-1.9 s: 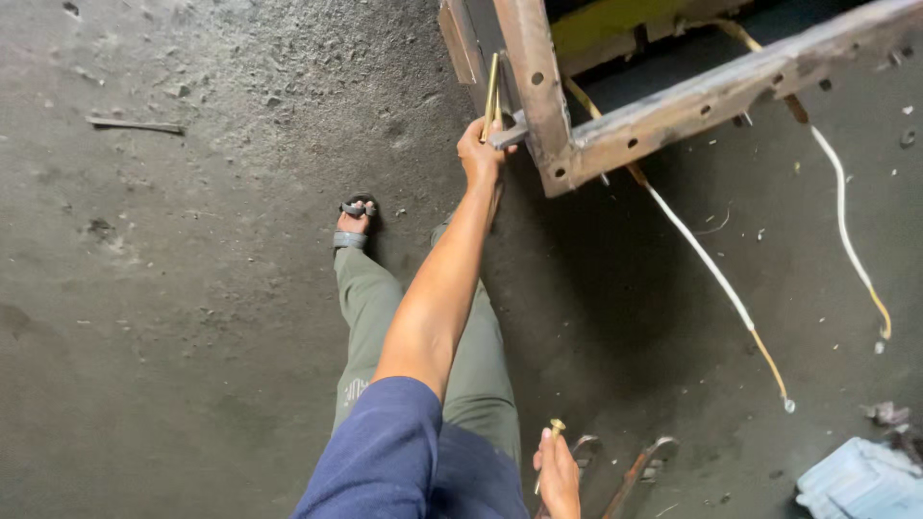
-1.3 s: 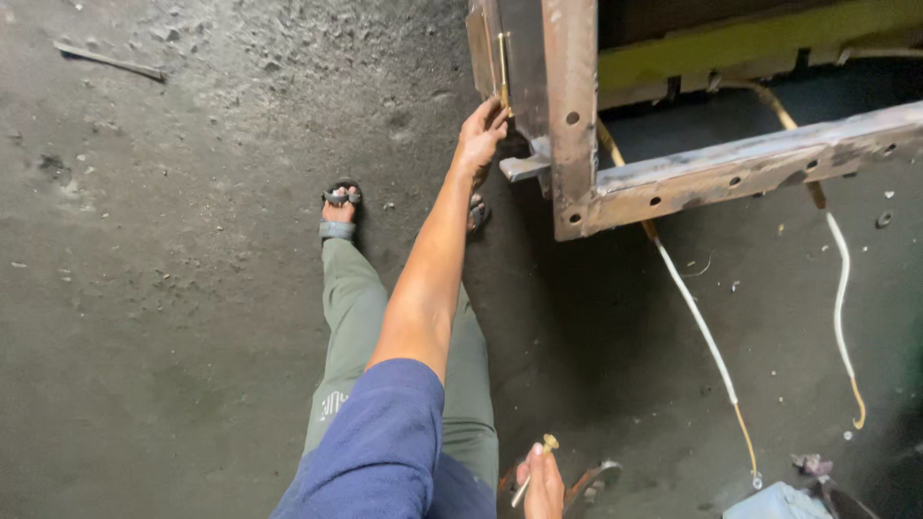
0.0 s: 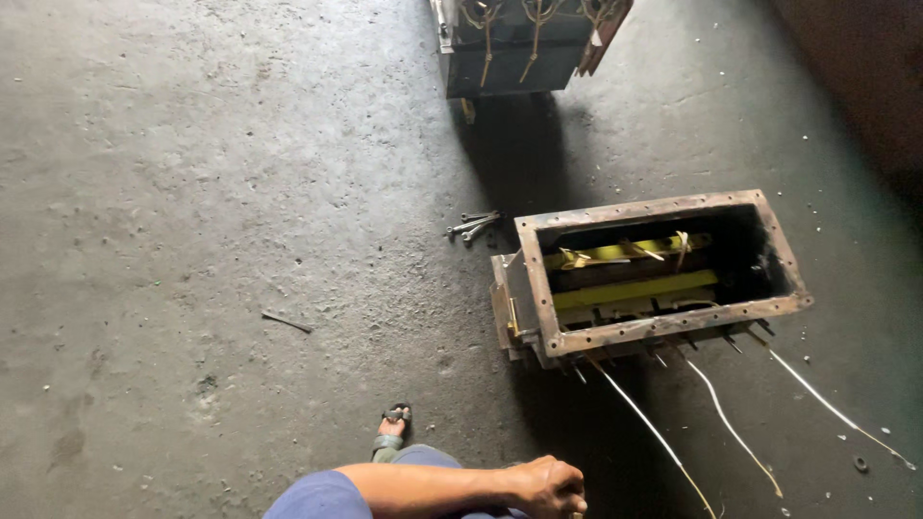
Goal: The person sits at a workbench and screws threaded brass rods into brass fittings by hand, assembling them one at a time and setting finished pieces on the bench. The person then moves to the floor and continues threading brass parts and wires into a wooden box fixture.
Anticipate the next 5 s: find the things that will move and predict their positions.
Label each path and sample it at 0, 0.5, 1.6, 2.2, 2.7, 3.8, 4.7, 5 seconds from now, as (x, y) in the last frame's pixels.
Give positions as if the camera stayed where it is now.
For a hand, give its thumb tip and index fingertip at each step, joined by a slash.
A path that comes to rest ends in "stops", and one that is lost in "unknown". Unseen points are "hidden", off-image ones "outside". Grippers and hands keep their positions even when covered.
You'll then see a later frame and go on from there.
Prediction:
threaded brass rod with flanged head: hidden outside outside outside outside outside (734, 432) (731, 433)
white sleeved wire with ring terminal: (650, 428) (650, 428) (650, 428) (650, 428) (650, 428) (650, 428) (646, 384) (645, 402)
left hand: (580, 505)/(577, 497) outside outside outside outside outside (687, 392)/(694, 390) (707, 383)/(710, 384)
right hand: (569, 487)/(560, 497) outside outside outside outside outside/(766, 505) (762, 390)/(718, 375) (765, 388)/(714, 393)

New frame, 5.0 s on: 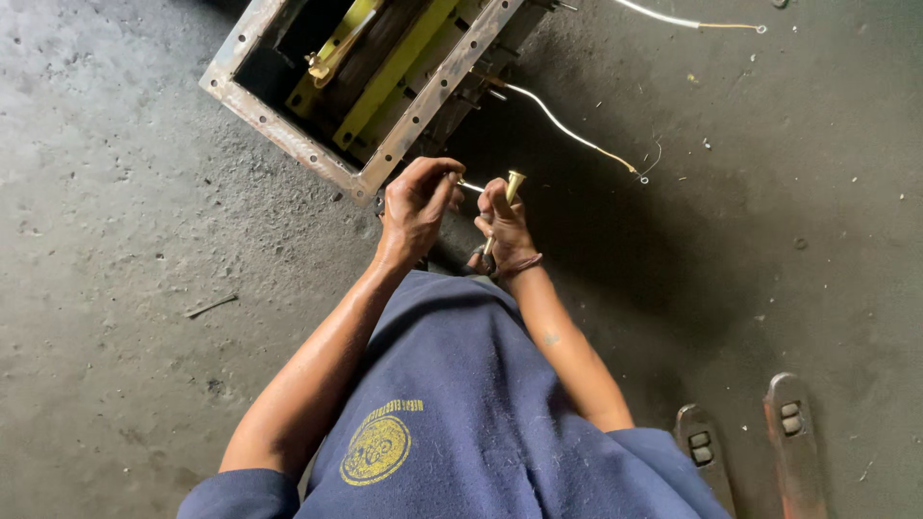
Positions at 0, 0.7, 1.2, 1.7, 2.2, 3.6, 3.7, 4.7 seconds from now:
threaded brass rod with flanged head: (500, 212) (497, 203) (498, 205) (494, 206) (496, 205) (530, 285) stops
white sleeved wire with ring terminal: (470, 186) (441, 166) (454, 168) (448, 167) (459, 171) (460, 209) stops
left hand: (461, 166)/(467, 161) (492, 188)/(501, 179) (494, 193)/(502, 184) (484, 181)/(492, 173) (498, 199)/(510, 181) (509, 258)/(516, 248) (510, 253)/(512, 244) (512, 259)/(520, 249)
right hand: (496, 143)/(477, 168) (485, 132)/(473, 174) (483, 136)/(474, 170) (482, 137)/(463, 166) (481, 134)/(476, 175) (533, 264)/(519, 284) (527, 258)/(519, 287) (523, 275)/(514, 284)

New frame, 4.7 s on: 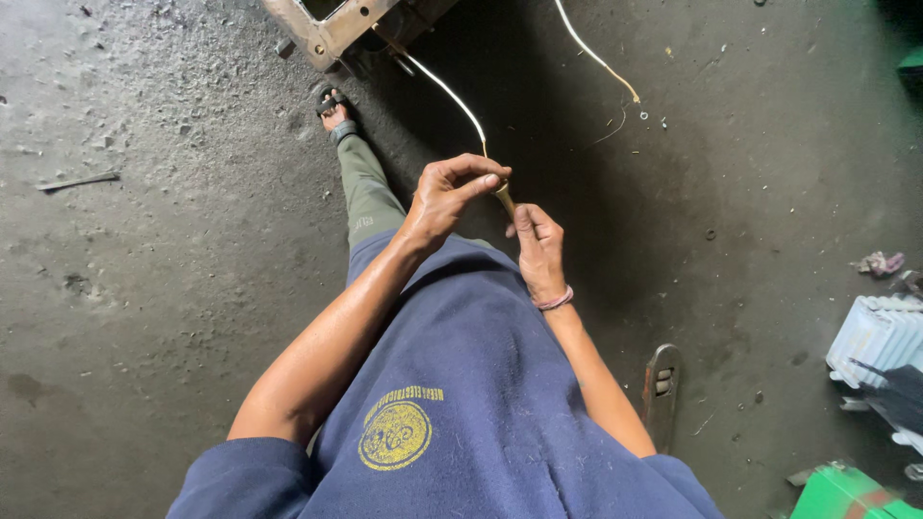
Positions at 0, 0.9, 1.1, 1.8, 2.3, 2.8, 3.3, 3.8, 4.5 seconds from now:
threaded brass rod with flanged head: (512, 211) (524, 217) (526, 214) (523, 215) (524, 216) (523, 214) (522, 210) outside outside
white sleeved wire with ring terminal: (459, 102) (464, 100) (465, 101) (457, 105) (459, 104) (462, 100) (447, 106) (411, 67) (422, 70)
left hand: (505, 173)/(515, 164) (509, 185)/(521, 168) (516, 179)/(526, 160) (516, 172)/(516, 172) (513, 173)/(523, 169) (512, 175)/(524, 165) (510, 163)/(524, 155) outside (331, 8)/(321, 17)
right hand: (515, 192)/(499, 204) (534, 203)/(514, 221) (543, 196)/(516, 221) (536, 195)/(510, 227) (531, 204)/(512, 228) (539, 216)/(523, 227) (538, 202)/(531, 246) (473, 116)/(485, 95) (483, 119)/(496, 116)

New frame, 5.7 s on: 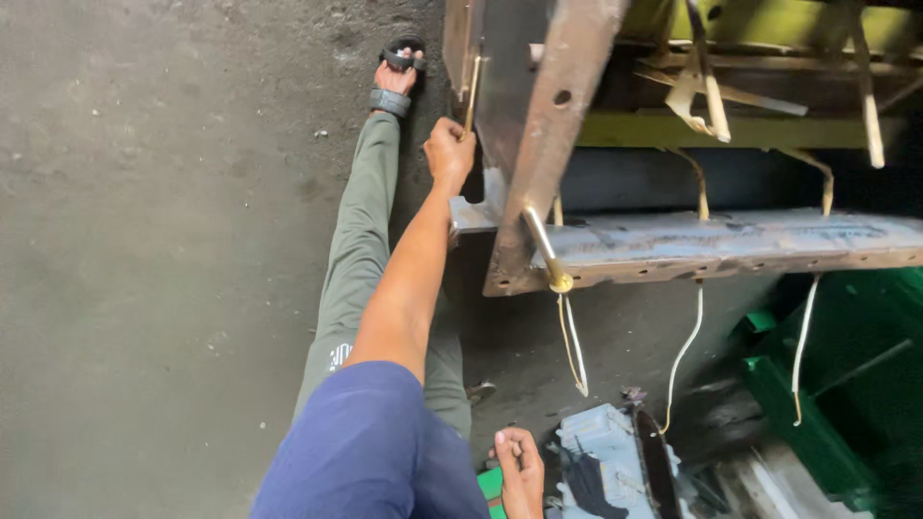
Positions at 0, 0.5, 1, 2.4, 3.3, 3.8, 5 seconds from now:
threaded brass rod with flanged head: (472, 98) (529, 419) (596, 495) (602, 498) (598, 494) (608, 496) (645, 472)
left hand: (472, 119)/(460, 120) (490, 384)/(492, 380) (601, 460)/(595, 450) (614, 498)/(618, 492) (613, 495)/(619, 493) (623, 495)/(631, 492) (625, 450)/(635, 449)
right hand: (496, 429)/(495, 429) (534, 427)/(543, 415) (585, 483)/(563, 470) (593, 481)/(584, 470) (589, 472)/(585, 467) (593, 468)/(592, 464) (695, 458)/(675, 433)

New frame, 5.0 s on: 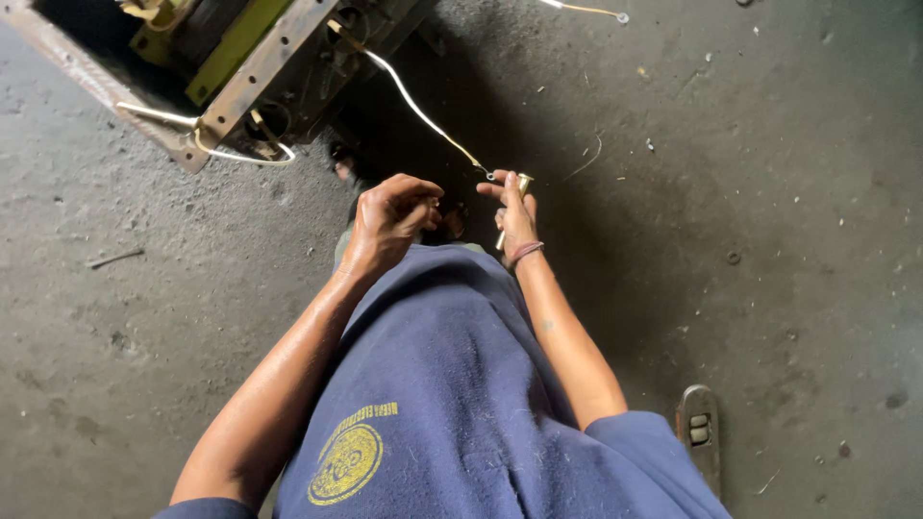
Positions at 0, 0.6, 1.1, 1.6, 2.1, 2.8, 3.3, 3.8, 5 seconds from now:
threaded brass rod with flanged head: (512, 212) (387, 63) (361, 50) (359, 44) (360, 39) (446, 153) (476, 121) (467, 117) (449, 122)
white sleeved wire with ring terminal: (414, 107) (355, 37) (362, 47) (373, 49) (380, 53) (388, 59) (388, 65) (393, 68) (390, 73)
left hand: (429, 202)/(439, 194) (327, 121)/(337, 113) (289, 9)/outside (310, 2)/outside (324, 8)/outside (400, 59)/(413, 54) (426, 75)/(438, 73) (427, 79)/(440, 77) (420, 103)/(425, 90)
right hand: (510, 147)/(487, 152) outside outside/(320, 12) outside outside (437, 89)/(432, 107) (463, 116)/(472, 111) (453, 115)/(464, 106) (447, 111)/(449, 129)

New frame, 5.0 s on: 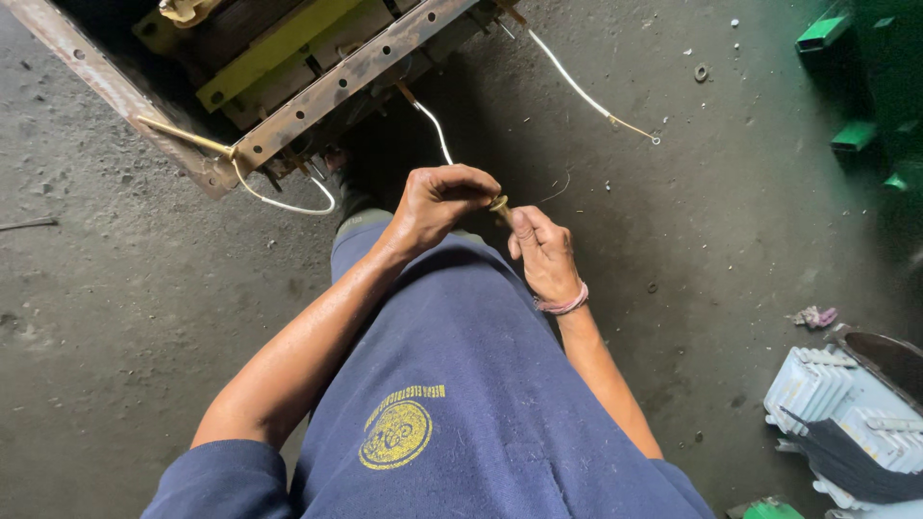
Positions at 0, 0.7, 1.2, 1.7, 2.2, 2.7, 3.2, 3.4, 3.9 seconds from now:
threaded brass rod with flanged head: (512, 221) (517, 223) (512, 217) (520, 216) (522, 220) (515, 221) (511, 221) (510, 220) (524, 236)
white sleeved wire with ring terminal: (440, 137) (441, 132) (441, 133) (443, 131) (444, 132) (447, 135) (447, 135) (448, 137) (454, 122)
left hand: (489, 198)/(495, 189) (486, 195)/(491, 181) (485, 194)/(489, 186) (488, 191)/(491, 186) (494, 197)/(500, 183) (491, 197)/(496, 186) (489, 195)/(494, 184) (488, 196)/(492, 190) (483, 168)/(492, 148)
right hand: (515, 214)/(505, 219) (506, 210)/(510, 210) (510, 202)/(509, 216) (503, 208)/(515, 198) (512, 211)/(514, 205) (508, 207)/(501, 215) (510, 203)/(499, 214) (509, 201)/(498, 215) (530, 193)/(506, 201)

